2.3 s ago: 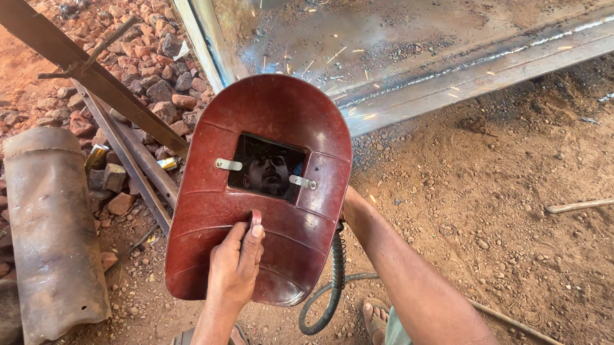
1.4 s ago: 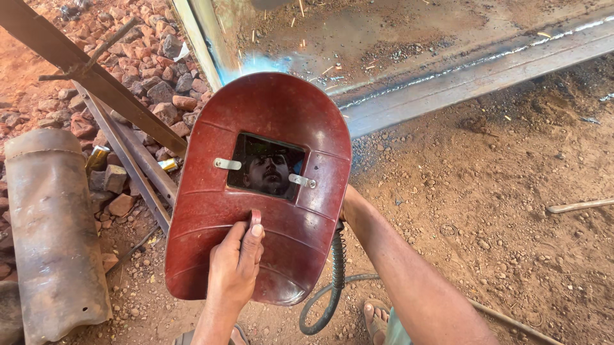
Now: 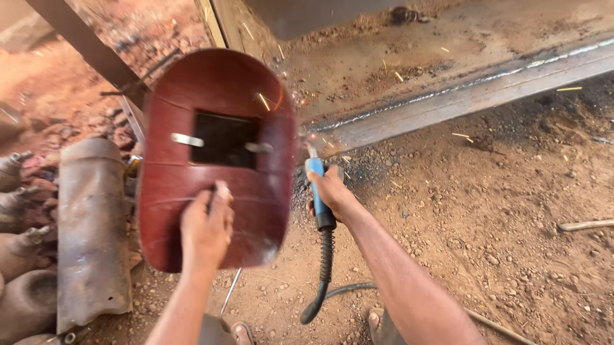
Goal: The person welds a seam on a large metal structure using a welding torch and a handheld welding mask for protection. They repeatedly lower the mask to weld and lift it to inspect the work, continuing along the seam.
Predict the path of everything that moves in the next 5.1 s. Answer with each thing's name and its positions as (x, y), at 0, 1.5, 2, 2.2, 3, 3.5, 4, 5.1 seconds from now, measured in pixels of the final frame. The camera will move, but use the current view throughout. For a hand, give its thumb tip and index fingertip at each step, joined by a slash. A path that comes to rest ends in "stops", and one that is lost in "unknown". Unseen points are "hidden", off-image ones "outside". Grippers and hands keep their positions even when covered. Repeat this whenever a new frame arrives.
dark red handheld welding mask: (217, 161) (147, 146) (150, 142) (184, 140) (254, 171) stops
blue-handled welding torch: (318, 184) (322, 178) (321, 180) (318, 180) (331, 202) stops
left hand: (224, 191)/(232, 202) (177, 182)/(183, 190) (173, 182)/(186, 185) (197, 187)/(207, 189) (240, 201)/(240, 194) stops
right hand: (310, 174)/(321, 177) (326, 164)/(318, 165) (322, 166)/(313, 166) (321, 166)/(310, 170) (323, 159)/(312, 168) stops

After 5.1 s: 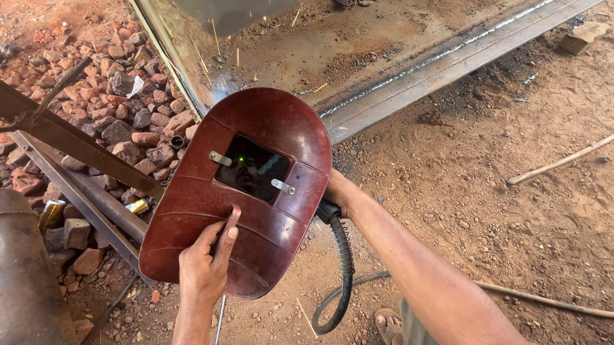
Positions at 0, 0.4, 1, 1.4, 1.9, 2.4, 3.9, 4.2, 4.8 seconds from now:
dark red handheld welding mask: (240, 194) (240, 194) (240, 193) (240, 193) (240, 194) (238, 191) (132, 175) (131, 176) (222, 175)
blue-handled welding torch: (325, 209) (324, 210) (323, 209) (324, 209) (323, 209) (322, 210) (309, 188) (309, 190) (316, 201)
left hand: (233, 229)/(228, 224) (233, 229)/(228, 224) (234, 230)/(229, 225) (234, 230)/(229, 224) (234, 231)/(229, 226) (230, 230)/(227, 223) (164, 227)/(178, 225) (164, 227)/(176, 226) (219, 225)/(218, 213)

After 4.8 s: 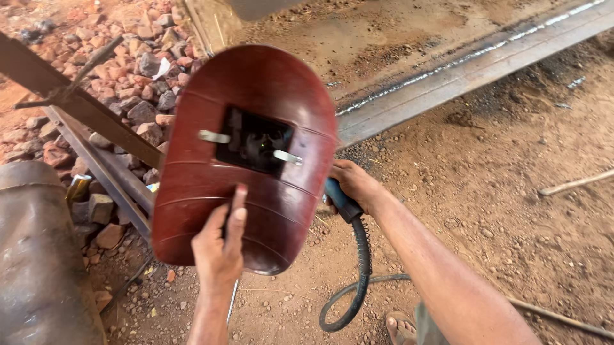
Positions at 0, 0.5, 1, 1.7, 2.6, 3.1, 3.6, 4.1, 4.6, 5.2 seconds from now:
dark red handheld welding mask: (246, 161) (264, 173) (265, 171) (266, 173) (165, 154) (265, 172) (266, 175) (263, 176) stops
blue-handled welding torch: (336, 195) (346, 207) (346, 206) (346, 208) (327, 184) (346, 209) stops
left hand: (240, 210)/(239, 199) (256, 215)/(250, 206) (256, 214)/(250, 206) (257, 215)/(252, 205) (195, 211)/(206, 210) (253, 219)/(249, 210) stops
right hand: (325, 167)/(316, 176) (325, 159)/(316, 178) (323, 160)/(317, 178) (325, 165)/(317, 175) (325, 170)/(317, 168) (313, 158)/(307, 169) (323, 165)/(315, 176) (305, 156)/(297, 163) stops

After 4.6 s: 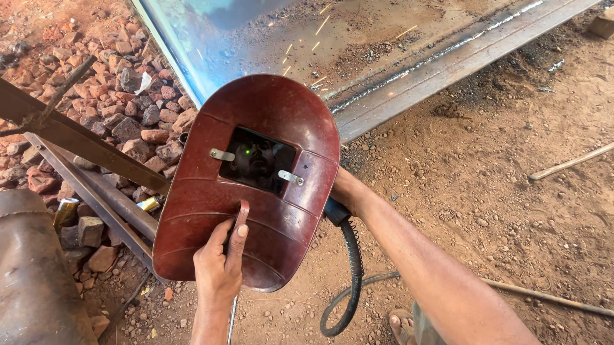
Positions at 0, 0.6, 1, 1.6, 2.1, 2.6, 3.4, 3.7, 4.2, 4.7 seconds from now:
right hand: (288, 157)/(282, 166) (289, 159)/(283, 167) (288, 159)/(283, 168) (288, 159)/(282, 168) (290, 159)/(283, 168) (288, 158)/(282, 167) (289, 158)/(283, 168) (289, 158)/(283, 167) (299, 165)/(294, 174) (300, 171)/(297, 179)

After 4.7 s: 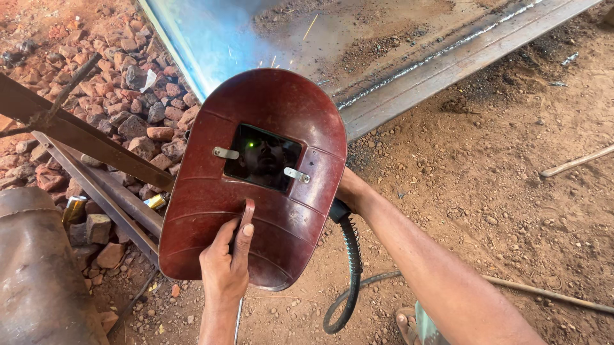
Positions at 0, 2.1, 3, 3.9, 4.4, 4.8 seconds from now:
dark red handheld welding mask: (255, 179) hidden (152, 173) (156, 169) (247, 164) (263, 176)
blue-handled welding torch: (338, 208) (305, 171) (329, 180) (326, 186) (341, 206) (347, 213)
left hand: (249, 226)/(241, 218) (275, 149)/(276, 154) (185, 218)/(203, 219) (193, 221)/(207, 221) (245, 226)/(248, 221) (255, 229)/(248, 221)
right hand: (305, 169)/(302, 177) (303, 197)/(302, 166) (319, 163)/(314, 155) (316, 168)/(313, 165) (316, 175)/(311, 181) (302, 164)/(297, 165)

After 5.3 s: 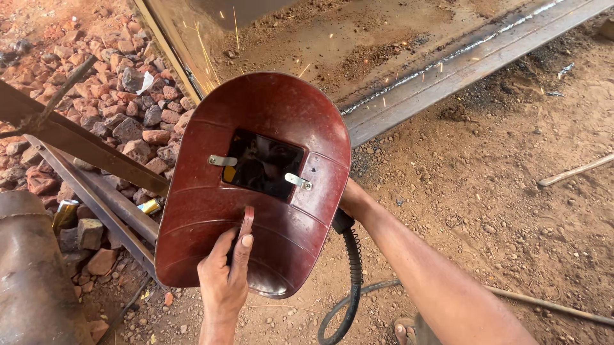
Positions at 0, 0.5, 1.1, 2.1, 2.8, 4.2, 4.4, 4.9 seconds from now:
dark red handheld welding mask: (254, 185) (255, 185) (255, 184) (256, 184) (255, 184) (259, 187) (259, 188) (116, 226)
blue-handled welding torch: (342, 219) (341, 221) (340, 221) (341, 221) (341, 223) (346, 223) (345, 222) (341, 182)
left hand: (247, 237)/(240, 227) (247, 237)/(242, 229) (247, 236)/(243, 229) (249, 236)/(245, 230) (249, 237)/(246, 231) (249, 237)/(242, 226) (249, 238)/(241, 227) (168, 262)/(180, 267)
right hand: (294, 168)/(289, 169) (295, 167)/(289, 168) (296, 166)/(289, 167) (297, 165)/(288, 165) (297, 164)/(289, 164) (302, 165)/(292, 165) (303, 166)/(294, 167) (331, 161)/(324, 165)

